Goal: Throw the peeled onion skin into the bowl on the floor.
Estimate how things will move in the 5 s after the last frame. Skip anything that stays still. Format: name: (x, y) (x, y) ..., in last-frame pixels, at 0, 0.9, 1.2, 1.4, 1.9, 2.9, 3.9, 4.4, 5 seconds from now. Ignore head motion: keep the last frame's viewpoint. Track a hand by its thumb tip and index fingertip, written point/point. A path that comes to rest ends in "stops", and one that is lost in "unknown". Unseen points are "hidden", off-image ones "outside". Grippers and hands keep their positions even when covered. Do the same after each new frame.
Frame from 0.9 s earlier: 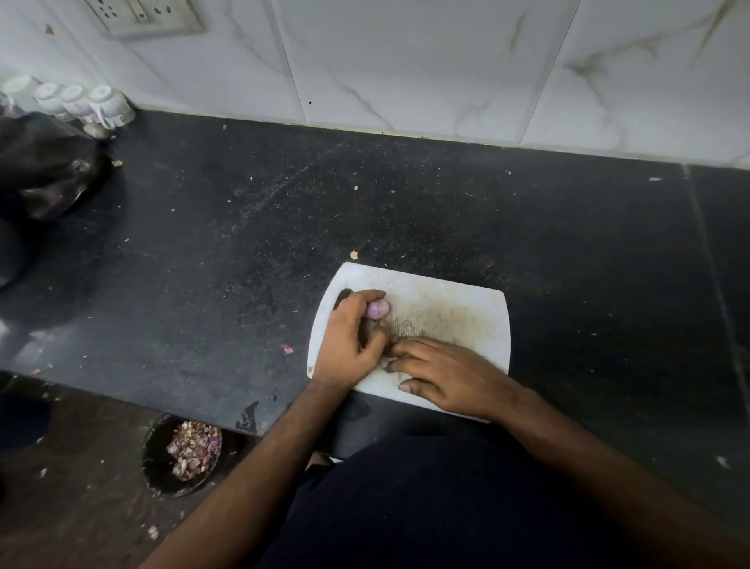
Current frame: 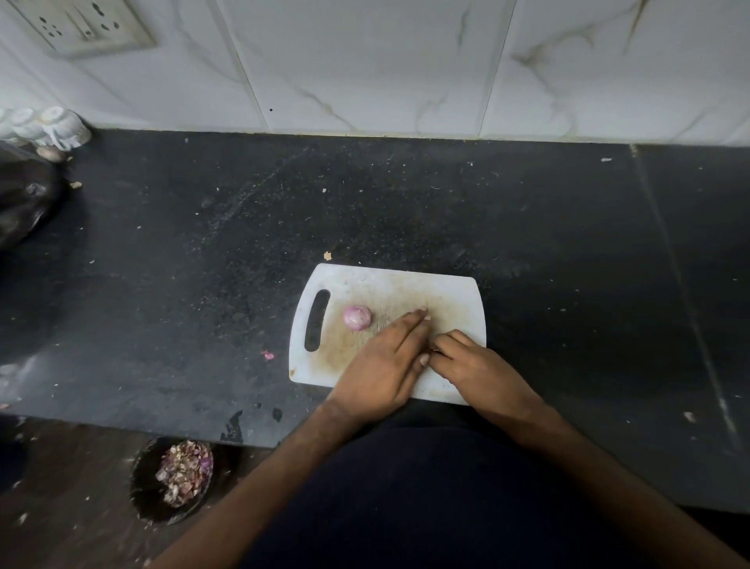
bunch of onion skins: (429, 348) (455, 327) (450, 331) (440, 335) (436, 332) (288, 408) (3, 511) hidden hidden
left hand: (426, 353)/(428, 318) (425, 367)/(430, 352) (430, 360)/(427, 356) (419, 369)/(417, 364) (434, 366)/(417, 360) (247, 417)/(251, 423) outside outside (80, 504)/(68, 489)
right hand: (436, 371)/(423, 361) (459, 330)/(452, 324) (456, 333)/(447, 326) (444, 337)/(436, 331) (438, 331)/(430, 324) (286, 405)/(272, 402) (0, 520)/outside outside (70, 485)/(96, 489)

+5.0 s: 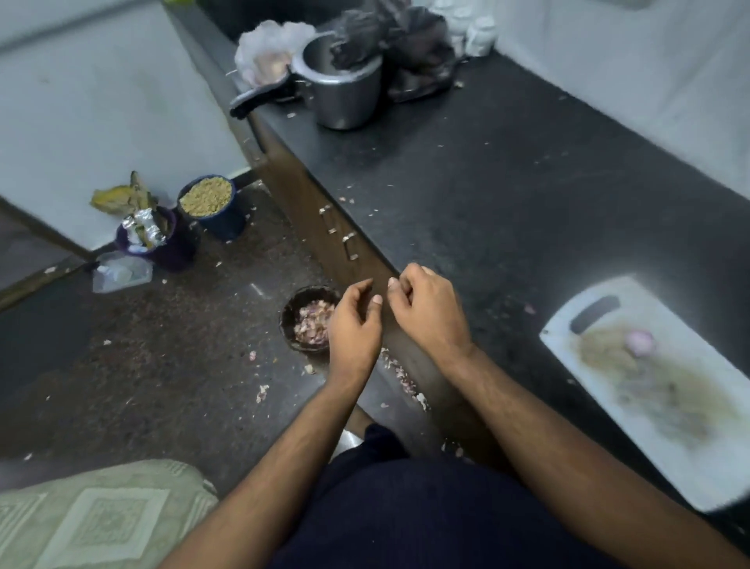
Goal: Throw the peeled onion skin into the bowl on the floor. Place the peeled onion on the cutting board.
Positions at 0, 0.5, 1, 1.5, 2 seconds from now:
peeled red onion: (640, 343) (640, 343) (636, 343) (677, 367) (683, 369)
left hand: (376, 296)/(370, 281) (543, 336)/(546, 316) (608, 330)/(617, 314) (643, 344)/(660, 321) (686, 370)/(715, 362)
right hand: (394, 282)/(407, 298) (567, 361)/(566, 349) (653, 353)/(662, 333) (668, 361)/(739, 351) (690, 388)/outside

